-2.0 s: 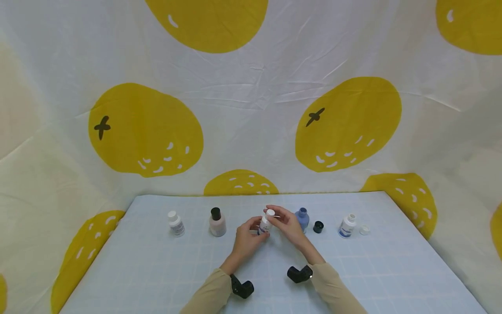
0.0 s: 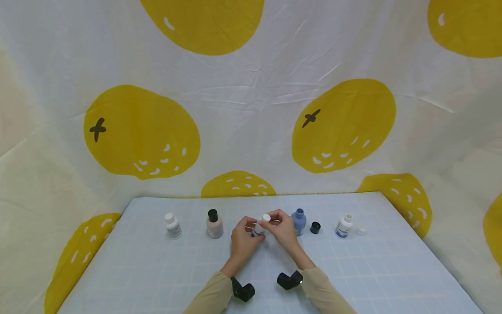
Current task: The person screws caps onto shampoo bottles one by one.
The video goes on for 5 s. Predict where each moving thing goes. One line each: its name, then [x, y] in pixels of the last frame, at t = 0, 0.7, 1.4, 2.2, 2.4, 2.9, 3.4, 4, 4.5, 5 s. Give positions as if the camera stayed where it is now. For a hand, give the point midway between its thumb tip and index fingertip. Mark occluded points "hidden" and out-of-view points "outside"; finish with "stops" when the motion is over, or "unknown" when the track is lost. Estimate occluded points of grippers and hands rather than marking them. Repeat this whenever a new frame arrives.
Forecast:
left hand: [260, 230] [261, 230] [259, 227] [260, 225] [260, 225] [258, 224] [256, 226] [262, 229] [280, 235] [290, 237]
right hand: [263, 221] [263, 218] [260, 216] [263, 215] [264, 216] [265, 219] [272, 222] [296, 226] [317, 223] [317, 224]

